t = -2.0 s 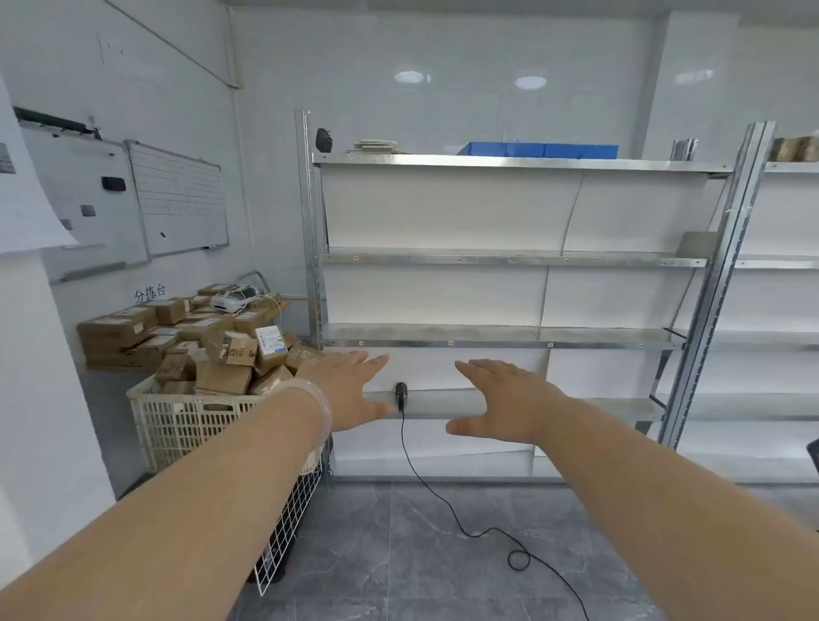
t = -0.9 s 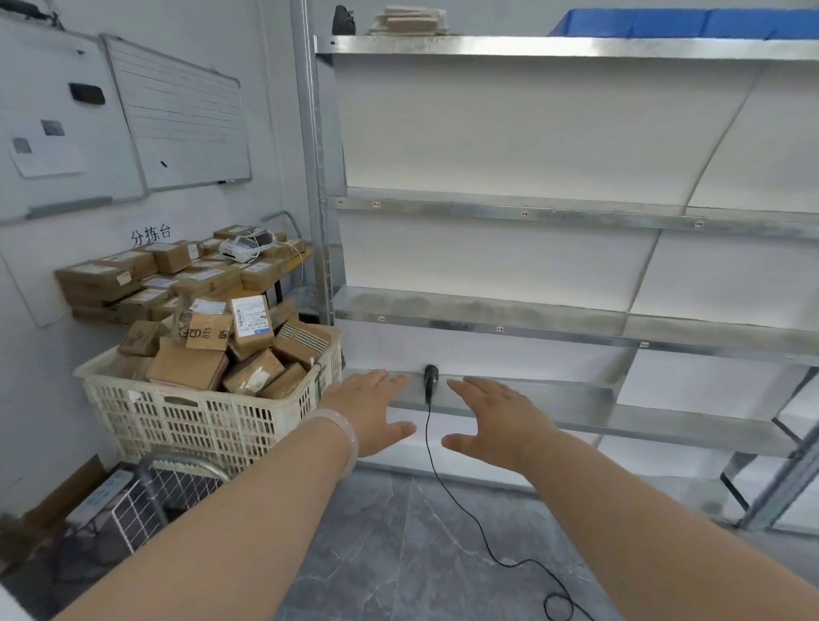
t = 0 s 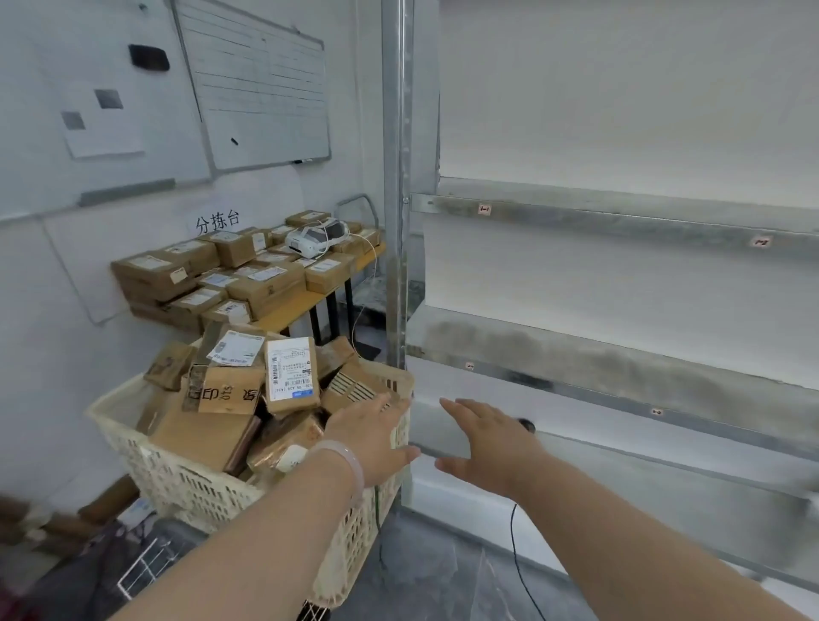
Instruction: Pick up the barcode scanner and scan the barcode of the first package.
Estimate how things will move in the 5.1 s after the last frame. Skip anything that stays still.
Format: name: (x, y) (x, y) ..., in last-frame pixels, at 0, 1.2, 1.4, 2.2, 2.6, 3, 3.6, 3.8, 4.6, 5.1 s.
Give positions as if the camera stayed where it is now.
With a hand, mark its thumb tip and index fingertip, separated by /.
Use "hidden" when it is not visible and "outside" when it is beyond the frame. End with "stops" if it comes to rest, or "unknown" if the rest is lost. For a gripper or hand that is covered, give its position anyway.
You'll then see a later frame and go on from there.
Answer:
small box with blue-marked label: (292, 374) (290, 367) (306, 362) (420, 342) (450, 356) (486, 375) (507, 405) (496, 411) (475, 433) (478, 428)
left hand: (418, 440)/(409, 389) (314, 393)/(253, 361) (319, 394)/(271, 349) (405, 359)/(383, 311) (433, 366)/(424, 322) (469, 378)/(466, 340) (502, 422)/(485, 378) (490, 431)/(474, 390) (468, 449)/(458, 416) (472, 444)/(459, 410)
right hand: (433, 455)/(441, 391) (341, 409)/(341, 373) (344, 398)/(348, 359) (431, 338)/(441, 330) (463, 353)/(478, 350) (500, 373)/(508, 374) (533, 405)/(539, 407) (537, 428)/(547, 425) (516, 431)/(528, 420) (520, 440)/(523, 420)

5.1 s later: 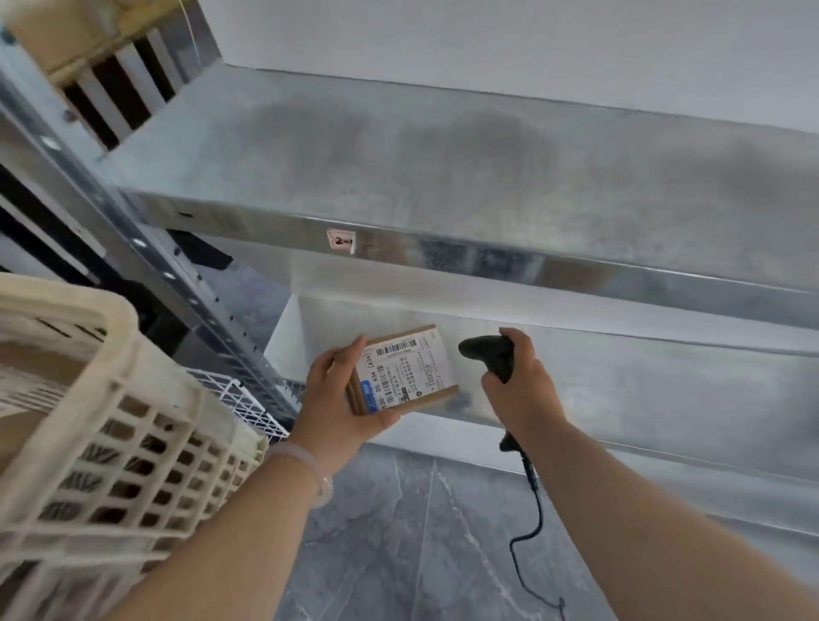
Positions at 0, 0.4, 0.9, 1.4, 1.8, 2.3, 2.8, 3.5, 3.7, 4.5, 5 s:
black corded barcode scanner: (494, 357) (588, 408) hidden hidden hidden hidden hidden hidden hidden hidden outside
small box with blue-marked label: (403, 371) (404, 379) hidden hidden hidden hidden hidden hidden hidden (190, 20) (212, 64)
left hand: (392, 412)/(359, 335) (379, 465)/(333, 310) unknown
right hand: (495, 375)/(501, 329) (575, 456)/(604, 361) unknown

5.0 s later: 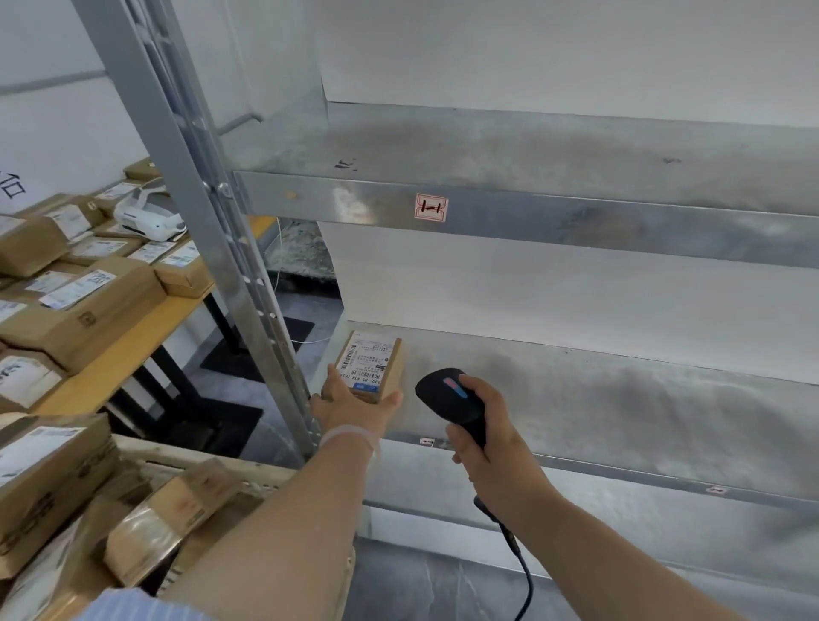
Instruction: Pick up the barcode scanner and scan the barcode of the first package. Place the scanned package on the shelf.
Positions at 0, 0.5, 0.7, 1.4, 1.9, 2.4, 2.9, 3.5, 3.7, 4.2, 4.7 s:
black corded barcode scanner: (456, 402) (461, 388) (462, 389) (277, 478) (113, 507) (85, 488) (65, 516) outside outside hidden outside
small box with blue-marked label: (369, 365) (376, 349) (378, 339) (375, 349) stops
dark-taped box with black print: (45, 487) (45, 487) (45, 487) (45, 487) (31, 468) (53, 463) (43, 440) (109, 496) (153, 504) (150, 514) (144, 536)
left hand: (394, 392)/(326, 366) (389, 376)/(363, 345) (392, 368)/(362, 334) (212, 474)/(151, 435) (0, 519)/outside (30, 502)/outside outside outside outside outside outside
right hand: (451, 424)/(458, 383) (454, 408)/(463, 370) (455, 410)/(466, 372) (276, 507)/(260, 460) (119, 542)/(92, 489) (95, 518)/(72, 467) (73, 549)/(50, 495) outside outside unknown

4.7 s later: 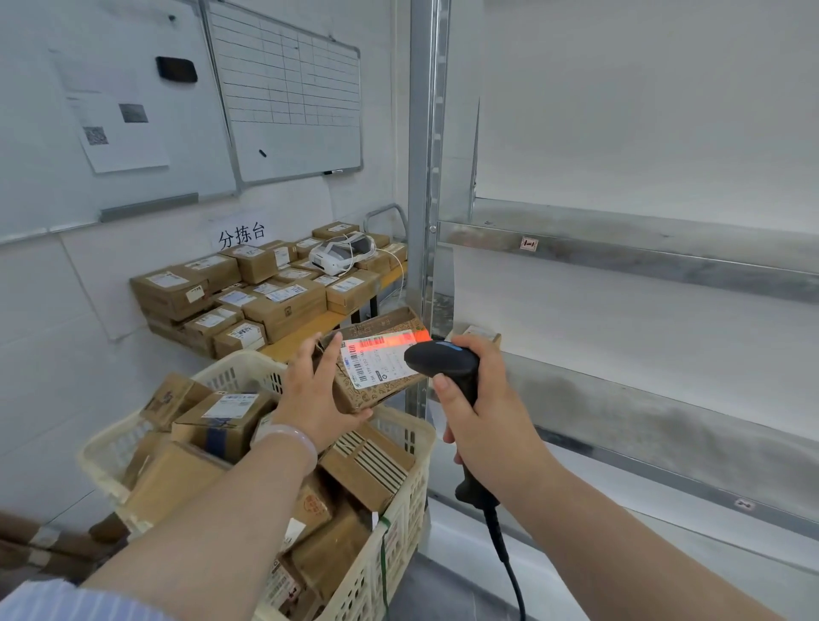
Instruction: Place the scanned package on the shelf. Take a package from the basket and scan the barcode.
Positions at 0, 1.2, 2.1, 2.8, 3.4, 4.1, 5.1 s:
black corded barcode scanner: (448, 366) (599, 398) (580, 381) (567, 381) (426, 383) (363, 383) (418, 439)
dark-taped box with black print: (380, 359) (517, 376) (514, 376) (518, 361) stops
brown box with red-stamped label: (286, 433) (286, 433) (286, 433) (286, 433) (286, 433) (291, 424) (318, 414)
left hand: (368, 411)/(332, 333) (545, 402)/(494, 365) (535, 397)/(496, 368) (528, 384)/(491, 350) (371, 411)/(334, 388) (315, 410)/(265, 411) (346, 462)/(281, 408)
right hand: (437, 375)/(448, 340) (585, 420)/(604, 383) (572, 404)/(585, 369) (560, 398)/(572, 367) (421, 403)/(422, 370) (359, 403)/(359, 371) (413, 467)/(416, 425)

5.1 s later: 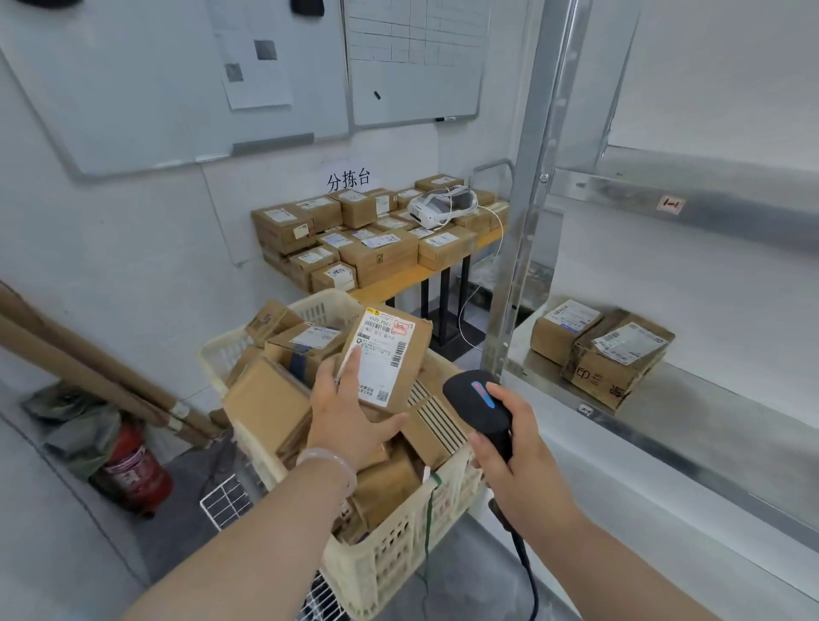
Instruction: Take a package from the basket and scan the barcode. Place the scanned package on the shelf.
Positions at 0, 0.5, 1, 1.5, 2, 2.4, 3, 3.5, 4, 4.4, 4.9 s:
black corded barcode scanner: (482, 407) (486, 385) (470, 364) (470, 363) (474, 367) (484, 376) (729, 443) outside (799, 428) (792, 423) (764, 414)
brown box with red-stamped label: (385, 360) (412, 307) (417, 304) (423, 301) (429, 305) (432, 307) (628, 381) (686, 401) (679, 399) (675, 389) (691, 376)
left hand: (405, 412)/(351, 346) (395, 374)/(388, 276) (389, 364)/(401, 272) (392, 357)/(404, 268) (398, 359)/(413, 271) (402, 360)/(415, 273) (644, 432)/(605, 347) (732, 437)/(671, 374) (711, 433)/(685, 386) (706, 431)/(693, 387) (704, 411)/(698, 371)
right hand: (471, 435)/(482, 391) (470, 420)/(485, 366) (454, 397)/(469, 346) (456, 386)/(469, 342) (461, 391)/(473, 349) (469, 404)/(483, 356) (691, 471)/(741, 432) outside (773, 455)/(813, 418) (768, 447)/(805, 412) (745, 439)/(778, 404)

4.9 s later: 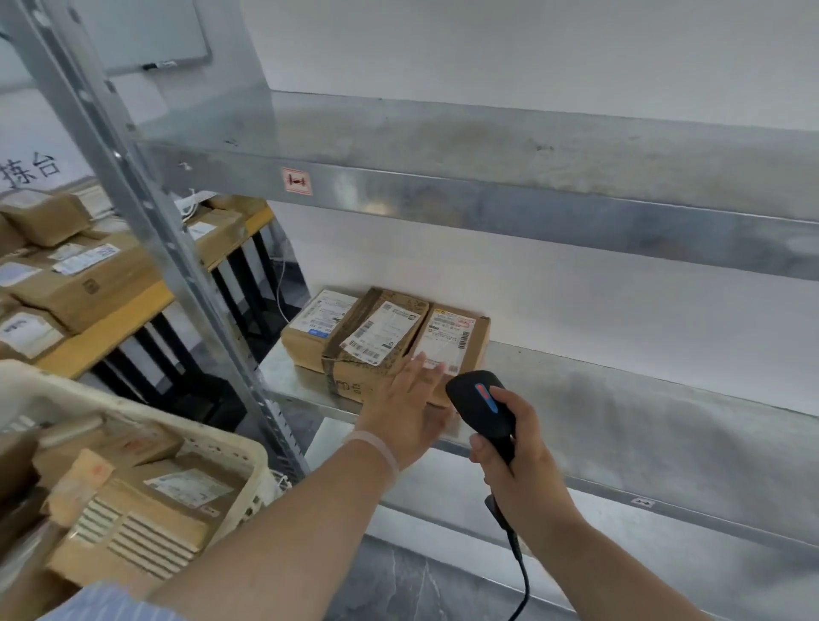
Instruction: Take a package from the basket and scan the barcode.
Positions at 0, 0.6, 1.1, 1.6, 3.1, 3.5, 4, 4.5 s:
black corded barcode scanner: (484, 407) (162, 489) outside outside outside outside hidden hidden
left hand: (448, 403)/(439, 355) (115, 516)/(81, 467) outside outside outside outside outside (18, 539)/outside
right hand: (476, 437)/(489, 397) (172, 523)/(137, 483) outside outside outside outside unknown

